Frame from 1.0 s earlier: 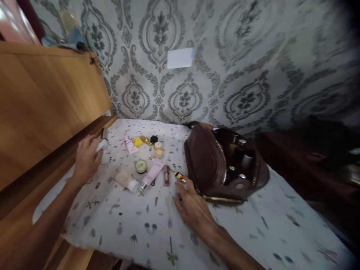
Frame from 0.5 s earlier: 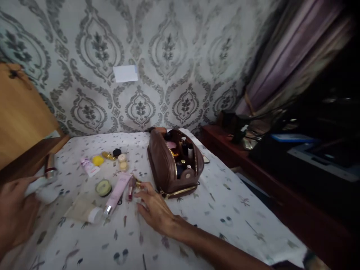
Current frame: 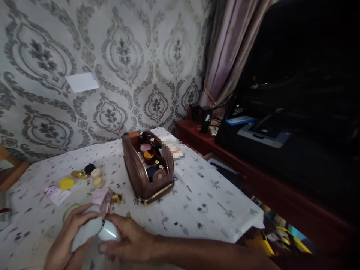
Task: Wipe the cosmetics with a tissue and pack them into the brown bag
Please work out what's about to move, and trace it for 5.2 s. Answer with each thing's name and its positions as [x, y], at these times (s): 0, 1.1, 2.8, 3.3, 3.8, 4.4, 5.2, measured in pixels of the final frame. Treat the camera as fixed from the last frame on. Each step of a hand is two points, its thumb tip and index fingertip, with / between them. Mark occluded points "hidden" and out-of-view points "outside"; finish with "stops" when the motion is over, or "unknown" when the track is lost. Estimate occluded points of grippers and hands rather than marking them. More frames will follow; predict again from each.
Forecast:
white tissue: [84, 233] [100, 202] [102, 203] [108, 194] [103, 206] [114, 209] [101, 203]
white bottle with silver cap: [105, 237] [114, 210] [113, 201] [105, 216] [109, 221] [122, 205] [114, 214]
left hand: [95, 227]/[95, 214] [102, 197]/[118, 198] [106, 198]/[113, 197] [105, 202]/[107, 203] [110, 197]/[112, 210] [119, 215]/[121, 222] [107, 204]/[110, 214]
right hand: [93, 263]/[96, 228] [115, 210]/[107, 202] [106, 225]/[116, 208] [106, 225]/[118, 214] [109, 220]/[114, 208] [116, 206]/[125, 206] [112, 219]/[116, 206]

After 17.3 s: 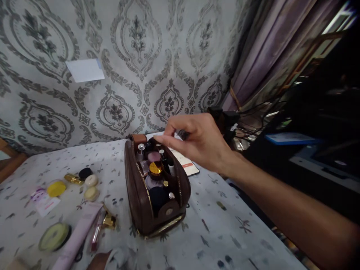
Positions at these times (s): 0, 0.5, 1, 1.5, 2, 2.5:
white tissue: hidden [117, 256] [98, 233] [50, 237] hidden hidden
round green jar: [55, 237] [55, 237] [55, 237] [61, 245] [67, 254] [76, 266]
right hand: [154, 135]/[167, 144] outside outside/[80, 267] outside outside/[76, 250] outside/[77, 241]

